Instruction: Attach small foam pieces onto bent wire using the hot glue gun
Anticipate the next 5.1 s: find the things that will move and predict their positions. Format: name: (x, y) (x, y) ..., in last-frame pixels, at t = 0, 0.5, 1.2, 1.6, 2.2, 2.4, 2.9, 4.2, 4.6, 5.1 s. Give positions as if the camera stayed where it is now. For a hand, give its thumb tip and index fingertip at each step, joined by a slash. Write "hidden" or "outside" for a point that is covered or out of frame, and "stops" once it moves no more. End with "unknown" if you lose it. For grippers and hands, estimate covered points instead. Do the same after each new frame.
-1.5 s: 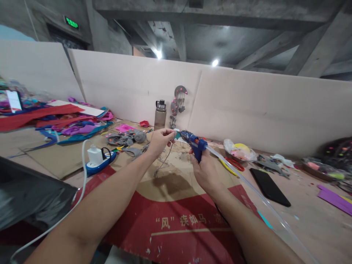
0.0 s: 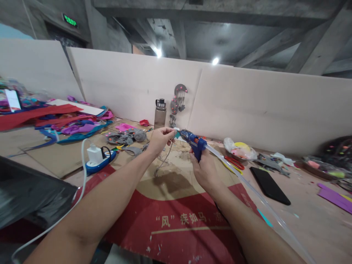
blue hot glue gun: (195, 142) (195, 148) (194, 158) stops
bent wire with teal foam piece: (177, 134) (174, 133) (185, 143) (193, 145) (193, 146) (193, 146) (193, 147) (192, 149) (192, 150) (192, 153)
left hand: (177, 131)/(177, 133) (175, 130)/(174, 132) (185, 143)/(187, 143) (189, 146)/(191, 145) (191, 148)/(192, 148) (192, 150)/(193, 150) stops

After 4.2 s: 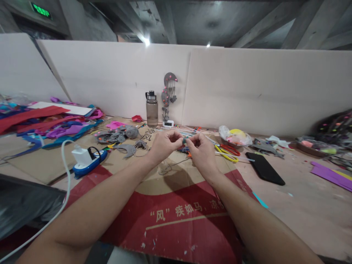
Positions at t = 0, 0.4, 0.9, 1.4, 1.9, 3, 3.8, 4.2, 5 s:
bent wire with teal foam piece: (184, 141) (184, 141) (184, 144) (184, 145) (184, 146) (183, 147) (183, 147) (183, 148) (186, 144)
left hand: (184, 140)/(183, 142) (184, 140)/(183, 142) (185, 139)/(184, 144) (185, 142)/(184, 143) (184, 141)/(184, 144) (180, 144)/(180, 145) (181, 138)/(182, 141) (182, 143)/(184, 145) (177, 131)/(175, 140)

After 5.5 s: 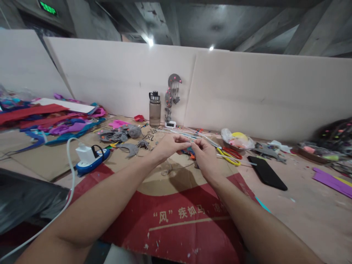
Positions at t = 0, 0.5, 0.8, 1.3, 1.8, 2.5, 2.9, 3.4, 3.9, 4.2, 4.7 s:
blue hot glue gun: (189, 153) (189, 153) (189, 153) (189, 153) (189, 153) (189, 153) (189, 153) (192, 153) (202, 140) (202, 135) hidden
bent wire with teal foam piece: (190, 148) (194, 142) (192, 141) (195, 142) (190, 141) (164, 125) (157, 121) (164, 124) (170, 131) (178, 139) (174, 133)
left hand: (191, 144)/(191, 144) (173, 132)/(172, 140) (177, 143)/(178, 140) (198, 132)/(196, 141) (191, 139)/(188, 140) (164, 121)/(162, 123) (154, 118)/(155, 119) (163, 121)/(163, 122) (172, 127)/(171, 129) (178, 135)/(178, 138) (176, 130)/(175, 131)
right hand: (190, 141)/(191, 147) (197, 137)/(197, 143) (197, 138)/(197, 143) (198, 138)/(196, 142) (191, 141)/(191, 140) (174, 156)/(170, 158) (174, 161)/(171, 162) (195, 160)/(200, 162) (198, 150)/(199, 149) (196, 146)/(200, 141) unknown

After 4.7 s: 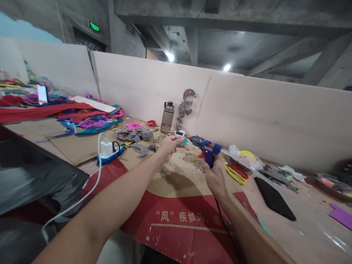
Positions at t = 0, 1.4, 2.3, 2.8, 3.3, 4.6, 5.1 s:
blue hot glue gun: hidden (206, 150) (207, 150) (206, 150) (208, 150) (196, 160) (196, 160)
bent wire with teal foam piece: (184, 142) (187, 142) (188, 142) (187, 142) (187, 141) (195, 148) (195, 146)
left hand: (186, 139)/(185, 140) (188, 141)/(186, 140) (189, 140)/(187, 141) (188, 140)/(186, 140) (189, 140)/(185, 140) (193, 148)/(194, 147) (195, 147)/(194, 147)

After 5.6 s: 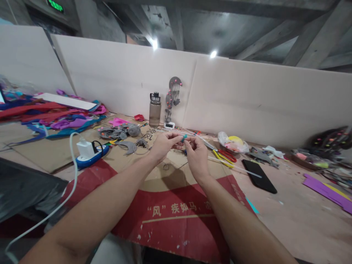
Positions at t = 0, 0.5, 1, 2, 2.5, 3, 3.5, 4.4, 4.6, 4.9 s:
bent wire with teal foam piece: (185, 137) (183, 140) (183, 142) (183, 146) stops
left hand: (185, 138)/(184, 138) (183, 138)/(181, 141) (183, 142)/(182, 143) (181, 144)/(181, 145) (182, 143)/(183, 145) (182, 144)/(180, 146) stops

